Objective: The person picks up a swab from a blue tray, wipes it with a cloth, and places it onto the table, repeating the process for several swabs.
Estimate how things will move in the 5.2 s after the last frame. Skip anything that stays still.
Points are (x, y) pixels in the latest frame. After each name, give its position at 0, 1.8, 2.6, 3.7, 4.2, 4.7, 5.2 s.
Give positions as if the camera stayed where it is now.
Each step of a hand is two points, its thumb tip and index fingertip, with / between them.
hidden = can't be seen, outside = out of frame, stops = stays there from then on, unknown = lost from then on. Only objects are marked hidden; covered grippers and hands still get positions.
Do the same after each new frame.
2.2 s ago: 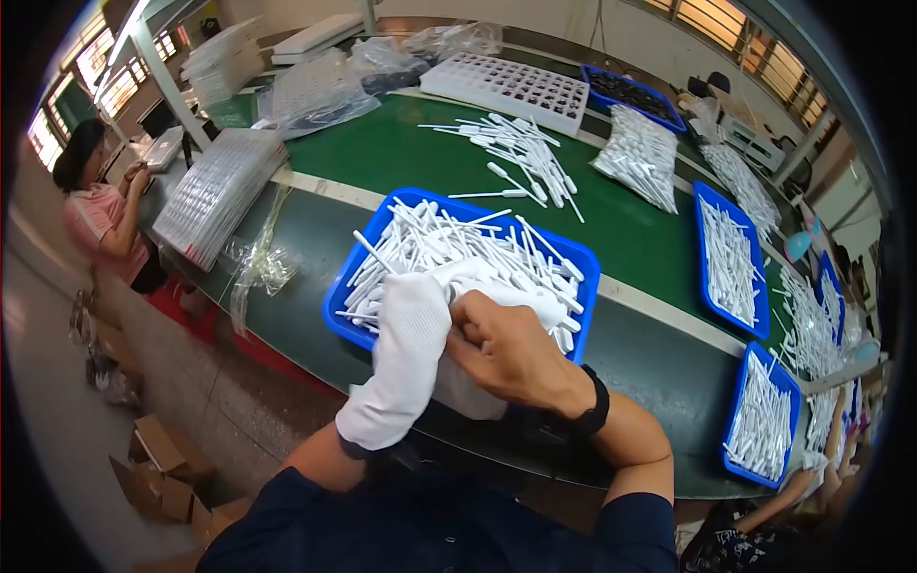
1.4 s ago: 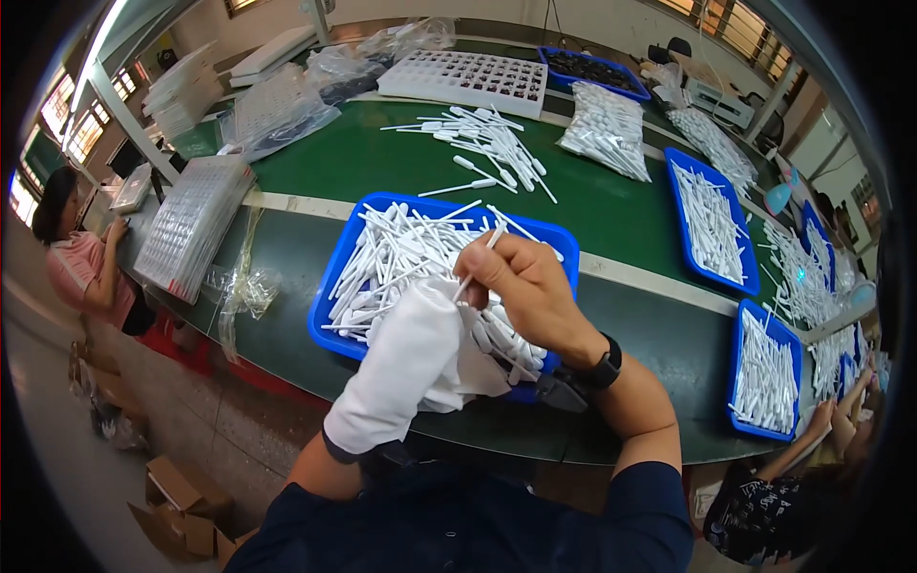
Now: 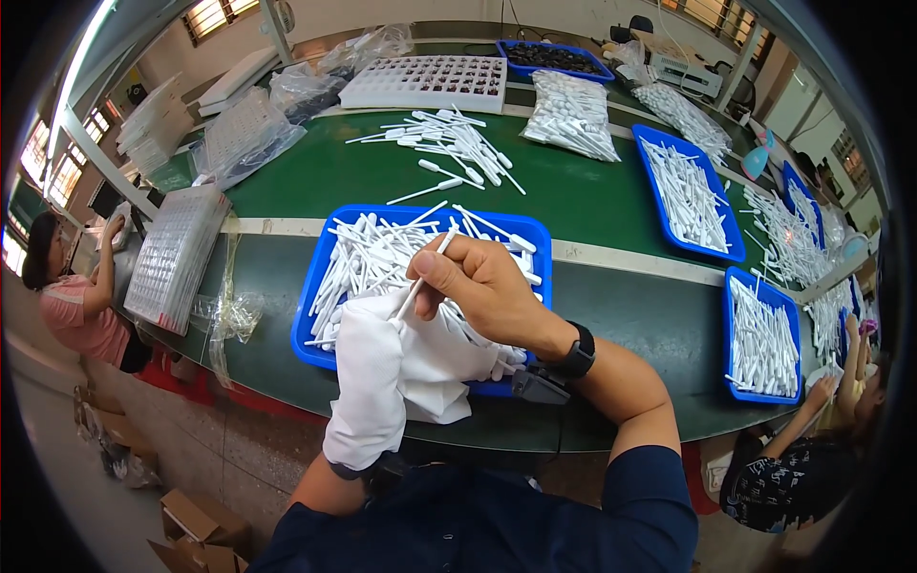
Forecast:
white wiping cloth: (404, 358) (388, 369) (387, 366) (405, 362) (407, 366) (390, 369) (389, 368)
white plastic swab: (427, 191) (421, 324) (414, 306) (442, 269) (448, 271) (436, 208) hidden
left hand: (392, 322)/(410, 293) (409, 326)/(408, 309) (419, 321)/(413, 308) (416, 326)/(434, 280) (423, 318)/(431, 288) (412, 326)/(411, 336) (419, 333)/(414, 344)
right hand: (421, 259)/(413, 285) (423, 332)/(425, 317) (421, 318)/(427, 315) (441, 246)/(436, 264) (441, 243)/(439, 260) (452, 198)/(464, 208) (444, 166)/(452, 158)

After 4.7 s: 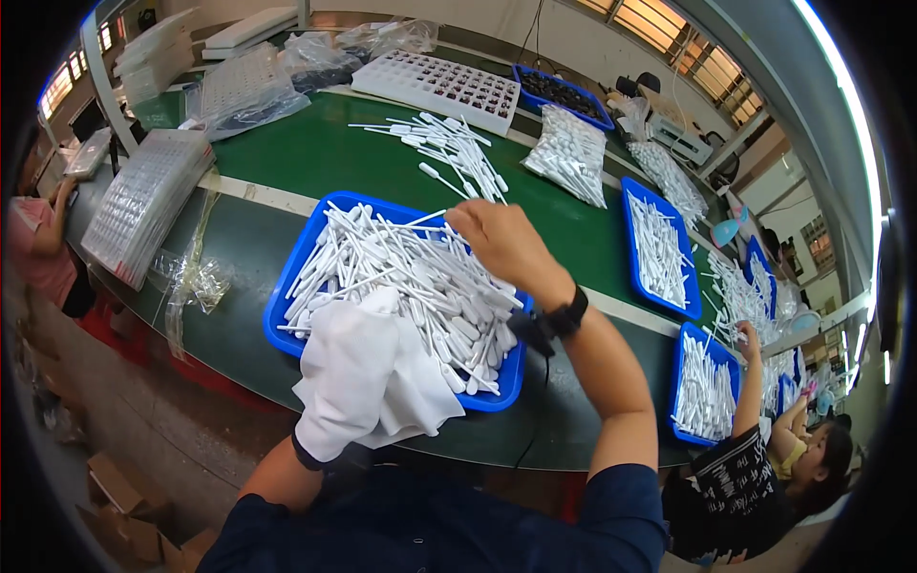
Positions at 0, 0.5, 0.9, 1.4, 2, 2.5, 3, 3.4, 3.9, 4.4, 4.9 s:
white wiping cloth: (372, 370) (370, 368) (361, 366) (349, 370) (365, 372) (387, 368) (386, 370) (385, 370) (376, 370) (348, 382) (345, 380)
white plastic swab: (443, 180) (451, 183) (430, 208) (410, 355) (398, 349) (450, 279) (431, 293) (427, 294) (440, 298) (432, 244) (421, 222)
left hand: (402, 330)/(398, 340) (407, 338)/(398, 348) (390, 328)/(388, 321) (413, 331)/(410, 321) (389, 334)/(390, 315) (426, 319)/(425, 310) (410, 330)/(433, 293) (402, 329)/(431, 291) (395, 328)/(405, 298) (366, 337)/(376, 322) (383, 336)/(384, 331)
right hand: (457, 212)/(464, 223) (439, 174)/(448, 168) (462, 201)/(461, 202) (409, 362)/(414, 366) (405, 357)/(419, 352) (461, 258)/(443, 273) (438, 281)/(423, 294) (432, 284)/(420, 297) (440, 281)/(434, 295) (428, 242)/(428, 246) (429, 214)/(435, 210)

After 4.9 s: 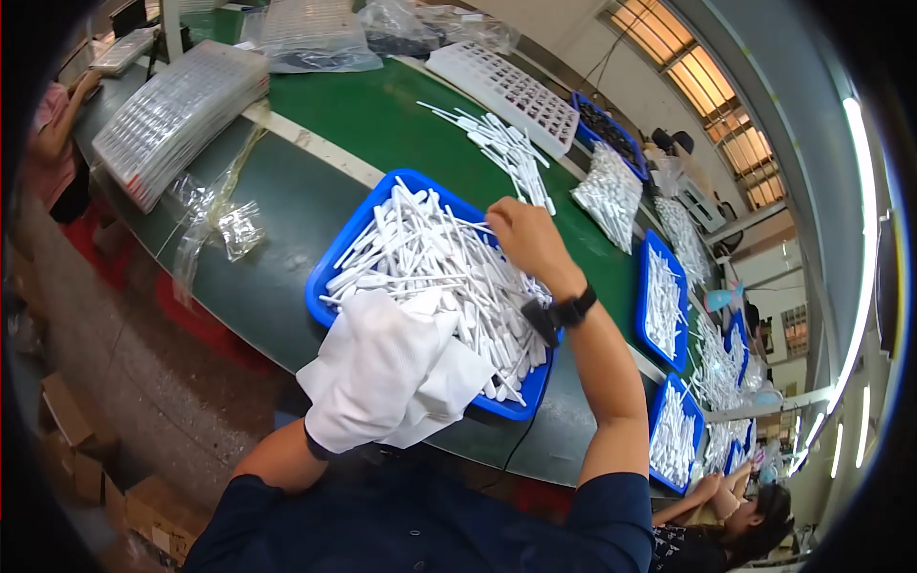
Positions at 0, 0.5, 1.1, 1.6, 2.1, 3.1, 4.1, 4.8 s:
white wiping cloth: (390, 368) (395, 368) (416, 375) (425, 363) (392, 354) (425, 380) (379, 388) (380, 367)
white plastic swab: hidden (534, 205) (531, 211) (488, 254) (405, 294) (563, 312) (472, 235) hidden
left hand: (441, 332)/(442, 327) (439, 334)/(439, 330) (465, 338)/(458, 338) (463, 322)/(463, 316) (432, 302)/(440, 276) (508, 345)/(503, 347) (449, 373)/(439, 357) (437, 378)/(432, 366)
right hand: (492, 219)/(495, 216) (528, 213)/(534, 210) (534, 262)/(519, 257) (504, 320)/(487, 322) (443, 365)/(444, 356) (563, 305)/(544, 315) (433, 256)/(436, 242) (533, 202)/(538, 202)

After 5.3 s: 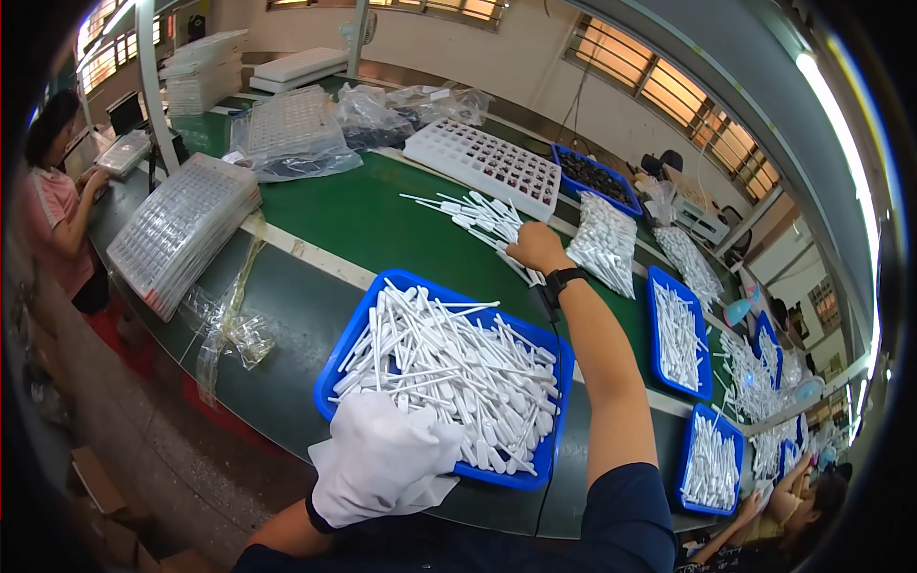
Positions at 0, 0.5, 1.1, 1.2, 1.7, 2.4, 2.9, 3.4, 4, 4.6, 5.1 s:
white wiping cloth: (387, 456) (422, 482) (400, 475) (393, 480) (403, 470) (375, 445) (424, 463) (437, 463) (433, 460) (417, 465) (396, 463)
white plastic swab: (510, 246) (379, 410) (373, 407) (368, 399) (370, 385) (372, 356) (484, 398) (482, 380) (478, 378) (474, 385) (468, 339)
left hand: (439, 446)/(436, 439) (452, 418)/(467, 405) (433, 388)/(464, 373) (431, 382)/(464, 366) (409, 387)/(431, 382) (414, 392)/(424, 380) (468, 429)/(474, 425) (468, 414)/(487, 413) (464, 421)/(481, 418) (437, 435)/(452, 423) (439, 449)/(428, 457)
right hand: (514, 247)/(526, 243) (432, 422)/(432, 410) (431, 448)/(429, 440) (422, 453)/(421, 444) (431, 467)/(432, 454) (426, 449)/(420, 439) (487, 379)/(474, 387) (490, 364)/(478, 381) (482, 367)/(474, 385) (477, 374)/(481, 390) (452, 338)/(456, 330)

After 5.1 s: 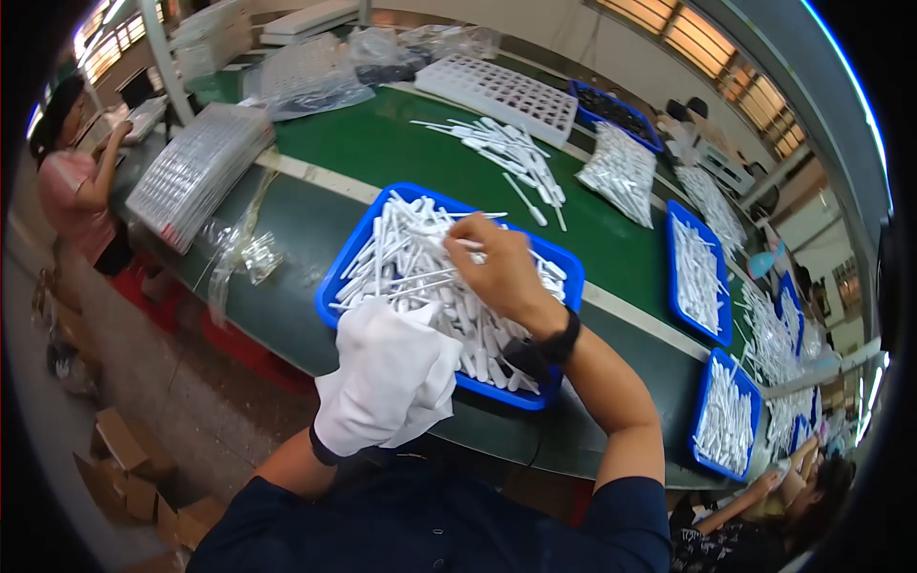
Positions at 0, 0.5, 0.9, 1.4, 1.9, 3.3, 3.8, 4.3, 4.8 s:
white wiping cloth: (390, 372) (414, 384) (463, 392) (399, 350) (359, 331) (430, 368) (436, 368) (416, 369) (398, 360)
white plastic swab: (526, 199) (512, 199) (453, 191) (436, 240) (413, 311) (520, 273) (518, 273) (477, 288) (475, 290)
left hand: (434, 358)/(423, 367) (461, 365)/(451, 381) (536, 363)/(543, 348) (496, 268)/(496, 258) (397, 256)/(399, 231) (477, 308)/(489, 305) (469, 312)/(481, 300) (430, 311)/(458, 300) (420, 296)/(442, 288)
right hand: (449, 243)/(454, 237) (515, 210)/(520, 207) (455, 225)/(460, 232) (408, 314)/(407, 295) (435, 347)/(444, 324) (496, 258)/(488, 276) (489, 257)/(486, 279) (517, 241)/(502, 256) (499, 276)/(497, 282)

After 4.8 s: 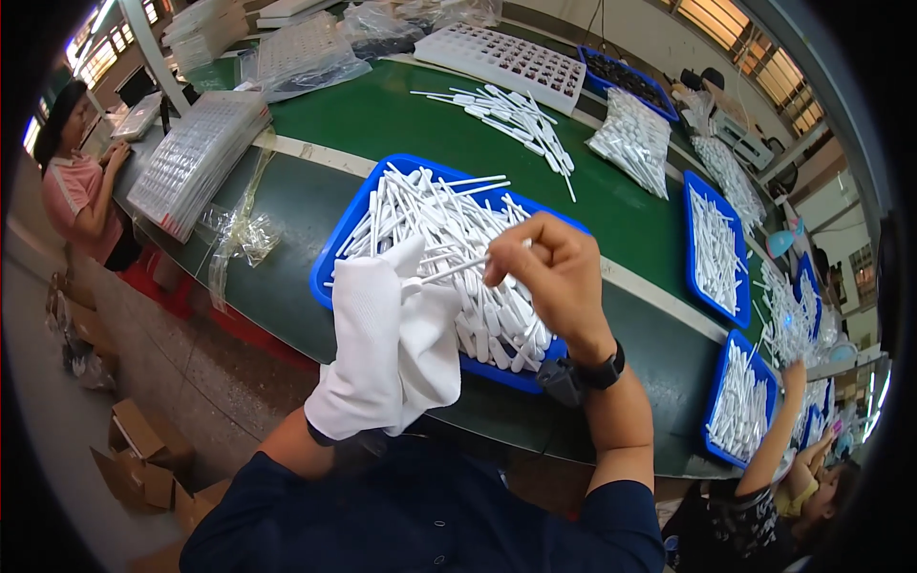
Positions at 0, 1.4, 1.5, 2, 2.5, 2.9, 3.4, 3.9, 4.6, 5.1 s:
white wiping cloth: (387, 341) (384, 334) (387, 341) (391, 328) (373, 322) (373, 322) (357, 321) (402, 348) (410, 344) (419, 347)
white plastic swab: hidden (543, 161) (541, 159) (367, 236) (444, 289) (359, 235) (405, 308) (471, 267) (488, 259) (481, 259)
left hand: (408, 273)/(435, 264) (434, 292)/(437, 280) (432, 302)/(432, 297) (442, 273)/(434, 278) (420, 296)/(410, 284) (440, 320)/(431, 285) (403, 275)/(419, 274) (455, 302)/(459, 304) (457, 300)/(467, 305) (449, 293)/(469, 288)
right hand: (496, 250)/(495, 257) (546, 166)/(557, 168) (543, 169)/(553, 170) (454, 279)/(455, 273) (447, 310)/(454, 294) (444, 318)/(447, 311) (426, 321)/(426, 334) (456, 284)/(454, 287) (479, 245)/(471, 264) (473, 249)/(463, 266)

